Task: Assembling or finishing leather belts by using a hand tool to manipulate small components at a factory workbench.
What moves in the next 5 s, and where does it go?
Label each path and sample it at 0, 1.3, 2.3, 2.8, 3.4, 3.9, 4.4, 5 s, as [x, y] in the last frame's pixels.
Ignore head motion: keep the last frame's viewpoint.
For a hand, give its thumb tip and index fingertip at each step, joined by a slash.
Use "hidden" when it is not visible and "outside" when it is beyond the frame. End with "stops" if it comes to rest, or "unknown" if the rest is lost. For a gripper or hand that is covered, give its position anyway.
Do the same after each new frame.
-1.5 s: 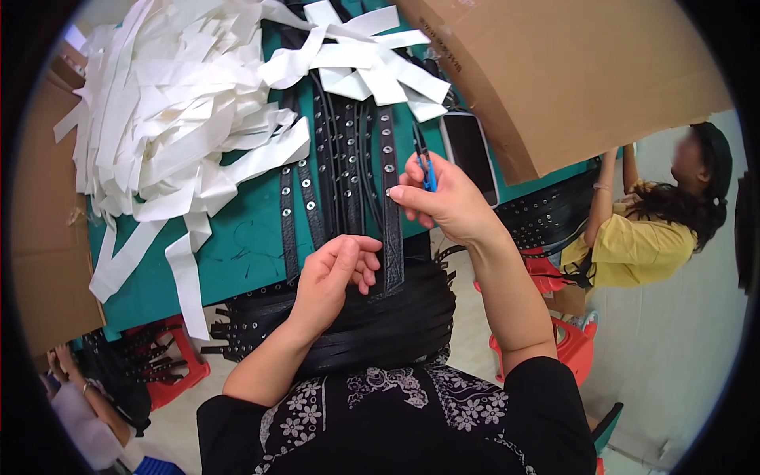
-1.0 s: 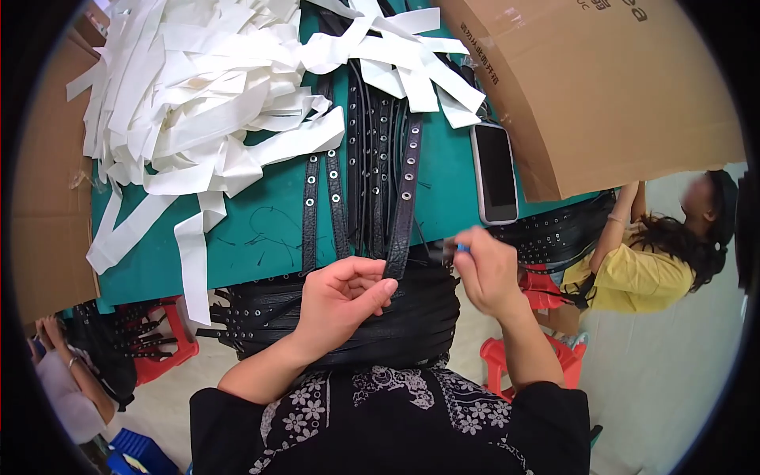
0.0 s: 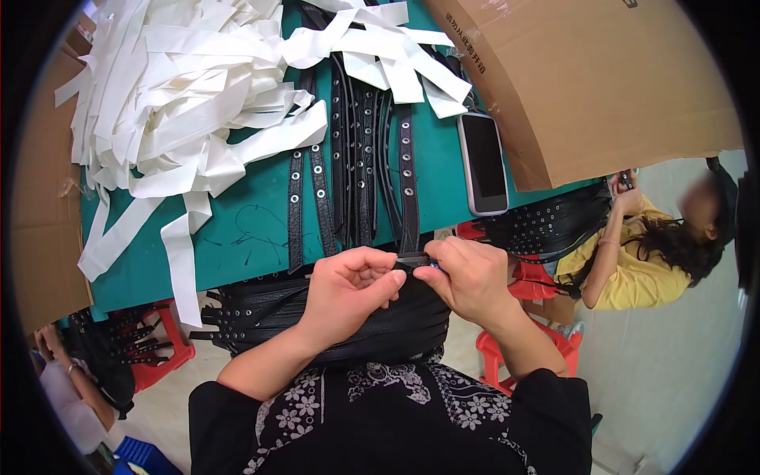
blue thread snips: [423, 260] [416, 237] [410, 241] [415, 241] [402, 242] [416, 211] [423, 212] [425, 196]
black leather strap with eyelets: [408, 197] [383, 192] [394, 192] [394, 191] [395, 198] [392, 199] [387, 194] [391, 189]
left hand: [397, 278]/[397, 264] [369, 270]/[368, 247] [380, 270]/[379, 247] [378, 270]/[378, 246] [376, 277]/[381, 262] [370, 274]/[379, 261] [350, 247]/[379, 248] [356, 262]/[385, 269]
right hand: [414, 276]/[434, 255] [412, 249]/[427, 228] [405, 250]/[425, 233] [408, 252]/[427, 233] [405, 256]/[424, 232] [412, 228]/[424, 210] [416, 226]/[428, 215] [399, 199]/[413, 201]

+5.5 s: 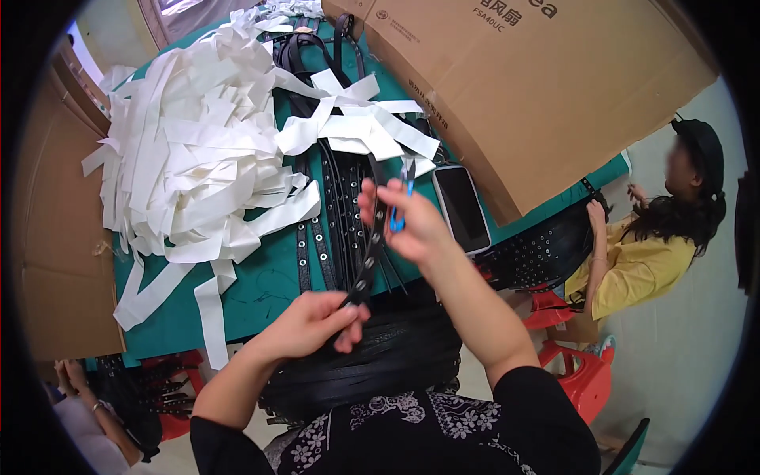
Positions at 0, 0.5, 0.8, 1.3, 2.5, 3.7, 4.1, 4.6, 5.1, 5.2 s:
blue thread snips: [403, 198] [398, 226] [450, 252] [484, 247] [481, 278] [392, 295] [382, 296] [392, 288] [390, 256] [390, 258]
black leather strap with eyelets: [376, 232] [363, 252] [403, 283] [403, 295] [361, 351] hidden hidden hidden hidden hidden
black leather strap with eyelets: hidden hidden [380, 231] [380, 231] [380, 231] [374, 239] [375, 237] [376, 239] [365, 247] [367, 246]
left hand: [351, 313]/[359, 323] [281, 369]/[276, 350] [356, 347]/[365, 334] [348, 349]/[345, 324] [441, 373]/[449, 353] [363, 310]/[360, 305] [365, 309]/[362, 305] [366, 310]/[365, 306] [352, 312]/[377, 312] [357, 315]/[365, 301]
right hand: [382, 192]/[394, 189] [375, 222]/[389, 219] [421, 258]/[439, 252] [475, 261]/[490, 240] [465, 289]/[482, 288] [392, 303]/[400, 288] [383, 303]/[392, 290] [391, 294]/[401, 282] [360, 277]/[382, 267] [359, 277]/[382, 270]

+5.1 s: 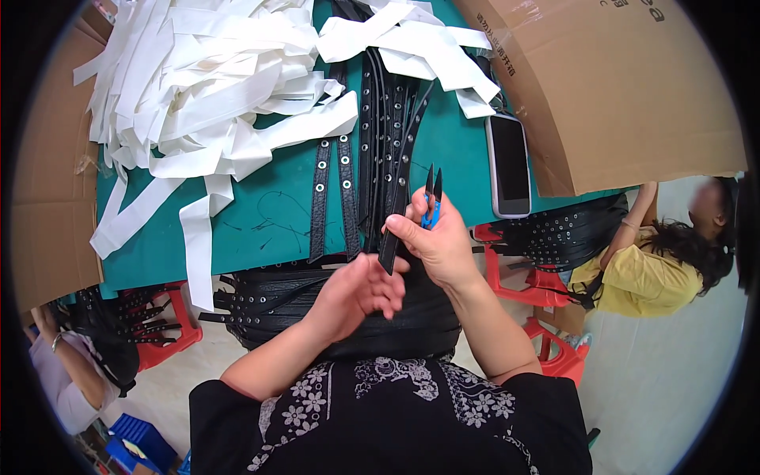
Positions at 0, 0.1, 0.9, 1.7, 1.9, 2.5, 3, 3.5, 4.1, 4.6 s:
blue thread snips: [432, 202] [431, 204] [430, 235] [418, 228] [440, 207] [415, 219] [411, 229] [420, 228] [407, 250] [464, 212]
black leather strap with eyelets: [400, 184] [403, 183] [410, 174] [411, 176] [408, 178] [404, 180] [407, 185] [411, 190] [414, 191] [416, 175]
left hand: [373, 260]/[401, 264] [378, 266]/[388, 247] [388, 273]/[396, 240] [378, 275]/[393, 248] [367, 265]/[389, 236] [353, 254]/[381, 238] [361, 259]/[385, 246] [360, 257]/[383, 249] [368, 259]/[380, 272] [373, 277]/[389, 273]
right hand: [391, 219]/[418, 213] [390, 220]/[418, 216] [427, 241]/[439, 226] [421, 234]/[434, 212] [435, 214]/[442, 199] [414, 222]/[425, 210] [414, 236]/[424, 220] [417, 238]/[430, 221] [416, 261]/[430, 245] [442, 212]/[444, 213]

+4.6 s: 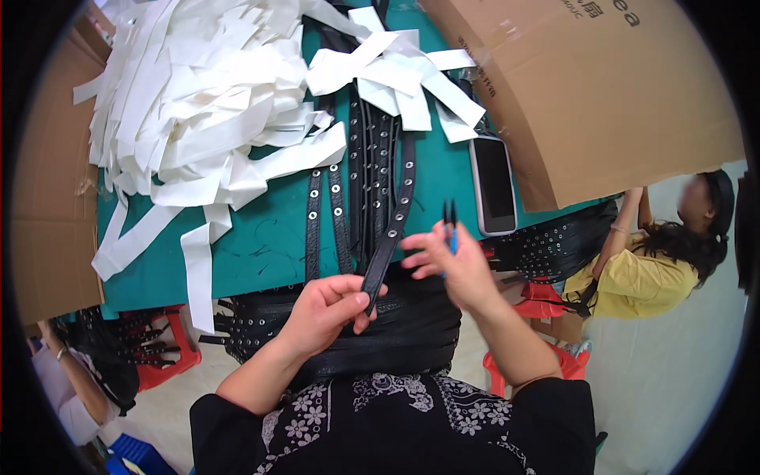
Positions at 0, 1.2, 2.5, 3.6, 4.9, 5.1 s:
blue thread snips: [450, 233] [418, 290] [488, 248] [448, 242] [423, 249] [418, 253]
black leather strap with eyelets: [404, 199] [384, 201] [429, 280] hidden hidden hidden
black leather strap with eyelets: hidden hidden hidden [412, 198] [391, 201] [390, 202]
left hand: [366, 298]/[381, 293] [391, 201]/[398, 190] [341, 350]/[346, 349] [402, 305]/[405, 295] [377, 263]/[379, 261] [377, 265]/[381, 260]
right hand: [429, 234]/[432, 234] [387, 283]/[409, 281] [480, 245]/[490, 227] [414, 263]/[436, 252] [418, 260]/[431, 241] [416, 262]/[431, 247]

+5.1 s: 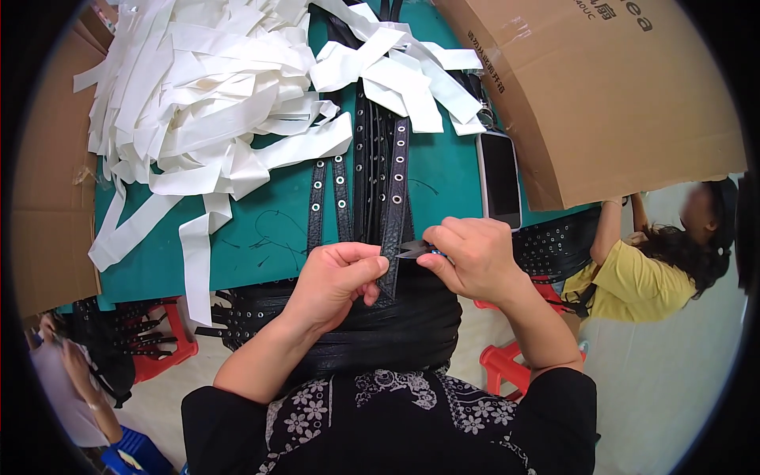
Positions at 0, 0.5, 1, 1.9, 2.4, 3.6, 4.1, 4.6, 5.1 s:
blue thread snips: [423, 249] [421, 249] [427, 247] [437, 225] [431, 276] [459, 274] [447, 203] [452, 247] [422, 266]
black leather strap with eyelets: [395, 197] [397, 198] [397, 198] [396, 198] [391, 196] [392, 188] [417, 196] [402, 194] [412, 194]
left hand: [381, 260]/[385, 255] [381, 260]/[384, 255] [382, 264]/[385, 254] [381, 260]/[386, 256] [384, 252]/[390, 244] [400, 248]/[407, 252] [383, 270]/[405, 265] [381, 281]/[386, 270] [386, 286]/[392, 273]
right hand: [420, 259]/[436, 243] [418, 257]/[440, 244] [424, 255]/[443, 239] [428, 243]/[444, 230] [428, 286]/[446, 267] [446, 273]/[459, 268] [406, 221]/[434, 216] [441, 253]/[447, 241] [418, 277]/[433, 256]

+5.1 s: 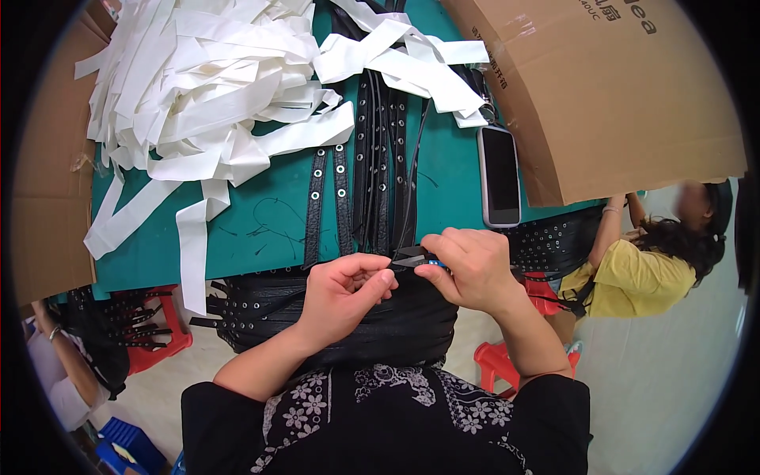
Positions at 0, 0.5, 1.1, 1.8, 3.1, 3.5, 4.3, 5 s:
blue thread snips: [422, 256] [414, 254] [441, 232] [454, 210] [572, 215] [573, 270] [448, 201] [457, 189]
black leather strap with eyelets: [413, 184] [417, 186] [406, 196] [388, 171] [404, 258] [451, 287] [351, 315] hidden
black leather strap with eyelets: hidden hidden hidden hidden [401, 172] [401, 172] [401, 172] [418, 186]
left hand: [385, 277]/[391, 263] [384, 276]/[391, 267] [381, 283]/[386, 280] [394, 182]/[403, 186] [254, 369]/[229, 365] [280, 355]/[290, 342] [379, 355]/[387, 336] [391, 285]/[399, 269]
right hand: [418, 268]/[433, 247] [417, 266]/[432, 247] [421, 235]/[431, 235] [427, 210]/[430, 213] [564, 211]/[580, 206] [558, 255]/[569, 263] [424, 214]/[445, 206] [421, 208]/[442, 198]

